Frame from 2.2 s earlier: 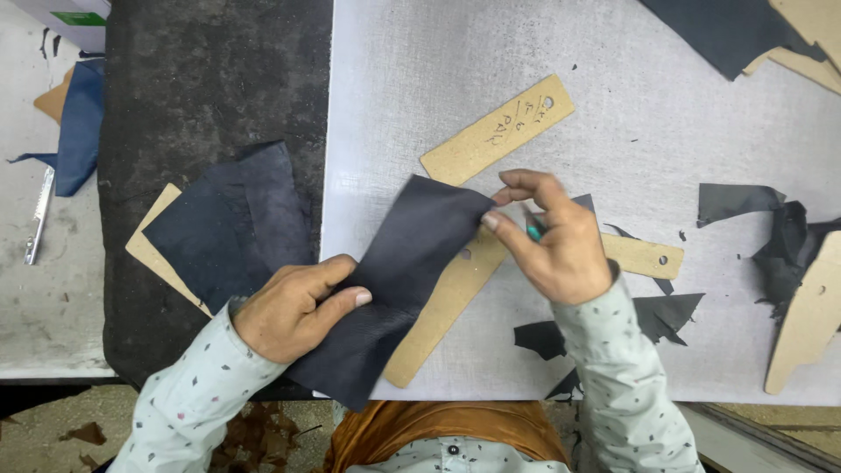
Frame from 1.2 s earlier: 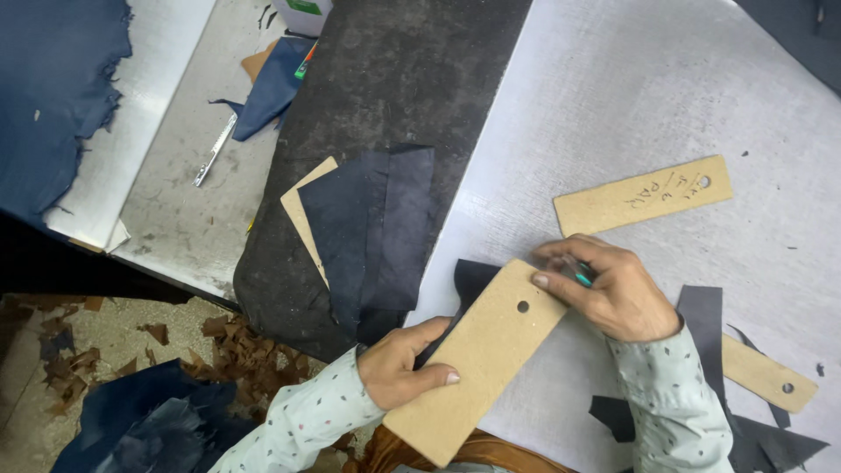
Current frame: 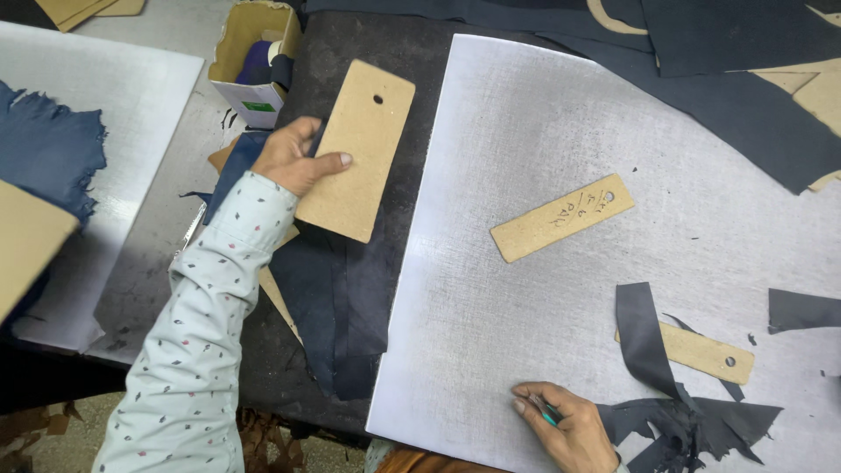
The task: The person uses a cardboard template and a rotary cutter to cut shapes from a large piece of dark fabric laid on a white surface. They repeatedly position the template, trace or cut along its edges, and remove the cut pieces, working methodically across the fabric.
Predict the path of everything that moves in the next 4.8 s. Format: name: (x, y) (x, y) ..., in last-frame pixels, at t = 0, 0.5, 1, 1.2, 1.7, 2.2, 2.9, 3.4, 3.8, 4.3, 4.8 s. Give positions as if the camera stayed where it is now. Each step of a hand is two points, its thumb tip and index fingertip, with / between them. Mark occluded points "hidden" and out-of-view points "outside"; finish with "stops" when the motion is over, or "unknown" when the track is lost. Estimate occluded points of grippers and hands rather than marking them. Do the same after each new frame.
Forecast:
rectangular dark fabric piece: (385, 196) (447, 235) (449, 223) (490, 253) (474, 304) (451, 288) (462, 276) (509, 317) (491, 327) (477, 311) (478, 313)
wide rectangular cardboard template: (357, 151) (479, 276) (508, 309) (513, 313) (538, 309) (497, 306) (493, 305) (561, 280) (480, 225) (462, 221) (468, 224)
navy fabric panel on cardboard template: (302, 296) (302, 296) (302, 296) (302, 296) (302, 296) (302, 296) (302, 296) (302, 296) (302, 296) (298, 282) (308, 278)
left hand: (348, 162)/(334, 135) (454, 273)/(442, 250) (443, 226)/(448, 183) (465, 257)/(472, 230) (456, 320)/(461, 313) (466, 324)/(473, 316) (467, 349)/(471, 316) (497, 391)/(467, 318) (458, 366)/(451, 337) (318, 289)/(256, 289) (325, 283)/(259, 275)
right hand: (518, 405)/(519, 394) (493, 331)/(489, 310) (513, 353)/(513, 334) (527, 357)/(525, 337) (528, 373)/(537, 336) (506, 366)/(514, 349) (512, 346)/(521, 315) (521, 330)/(522, 327) (508, 306)/(506, 296) (489, 296)/(487, 274) (490, 294)/(486, 274)

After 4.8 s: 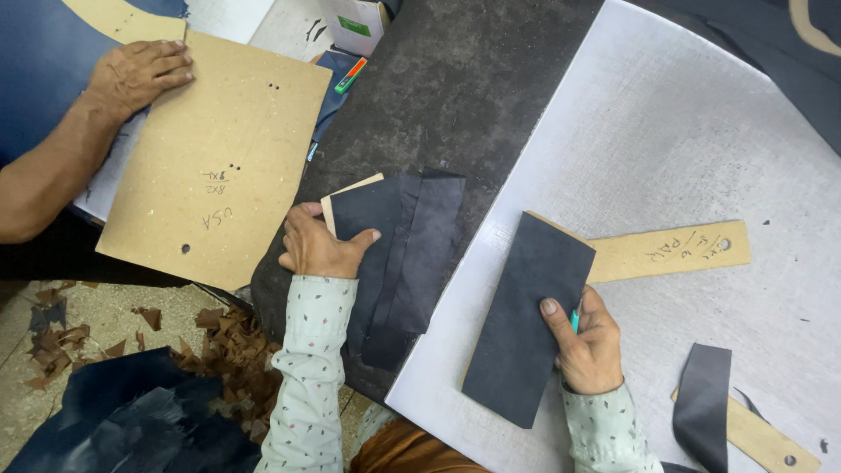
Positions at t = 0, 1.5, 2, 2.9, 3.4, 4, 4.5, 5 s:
rectangular dark fabric piece: (528, 318) (439, 193) (506, 58) (493, 90) (493, 90) hidden hidden hidden
wide rectangular cardboard template: (562, 230) (494, 76) (578, 5) (702, 166) (702, 166) hidden hidden hidden
navy fabric panel on cardboard template: (365, 230) (402, 113) (490, 157) (476, 163) (476, 163) hidden hidden hidden
dark fabric strip: (703, 401) (703, 401) (703, 401) (693, 392) (593, 404) hidden hidden hidden
short narrow cardboard template: (765, 444) (765, 444) (765, 444) (765, 444) (765, 444) (765, 444) (765, 444) (712, 403)
thin pointed fabric sliver: (748, 401) (748, 401) (748, 401) (748, 401) (748, 401) (748, 401) (748, 401) (696, 413)
left hand: (375, 236)/(312, 209) (434, 149)/(442, 109) (496, 115)/(501, 56) (653, 375)/(644, 353) (548, 360)/(550, 347) (506, 373)/(507, 328) outside (635, 381)/(629, 333)
right hand: (548, 303)/(548, 279) (522, 318)/(545, 284) (541, 439)/(539, 426) outside outside outside outside outside

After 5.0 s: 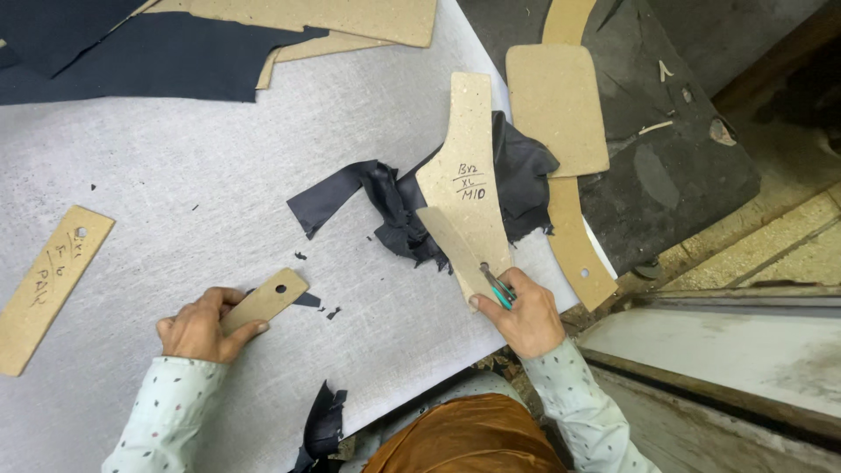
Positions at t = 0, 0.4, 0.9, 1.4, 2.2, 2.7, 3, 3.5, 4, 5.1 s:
short narrow cardboard template: (260, 302) (182, 189) (152, 201) stops
thin pointed fabric sliver: (305, 301) (199, 148) stops
small tapered cardboard template: (455, 256) (639, 135) (633, 141) stops
curved cardboard template marked MID: (468, 177) (468, 177) (455, 188) (564, 145) stops
large torn dark fabric remnant: (420, 210) (420, 210) (393, 228) (321, 271) (273, 158) (329, 321) (329, 318) (326, 311) (341, 314) (338, 289)
left hand: (265, 327)/(236, 301) (274, 225)/(186, 175) (316, 267)/(320, 254) (217, 340)/(157, 332) (84, 248)/(93, 229) (199, 369)/(206, 353) (262, 346)/(229, 324) (448, 323)/(403, 239) (401, 313)/(358, 249) (461, 338)/(438, 258)
right hand: (478, 297)/(498, 286) (591, 208)/(630, 188) (520, 264)/(529, 261) (455, 277)/(478, 255) (524, 144)/(532, 168) (451, 381)/(460, 380) (453, 271)/(475, 247) (447, 221)/(462, 215) (432, 226)/(451, 216) (463, 231)/(481, 215)

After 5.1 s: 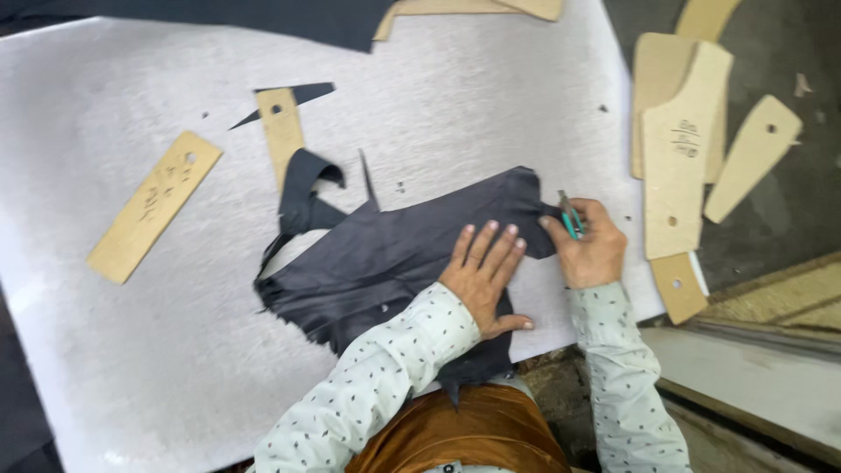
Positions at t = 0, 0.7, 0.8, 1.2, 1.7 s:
large torn dark fabric remnant: (414, 256) (415, 283) (416, 282) (430, 260) (430, 260)
left hand: (525, 326)/(513, 242) (283, 190)/(240, 148) (268, 196)/(225, 152) (451, 328)/(419, 240) (414, 283)/(366, 221)
right hand: (545, 220)/(567, 206) (557, 216)/(576, 201) (557, 216)/(575, 202) (627, 210)/(678, 195) (639, 210)/(680, 201)

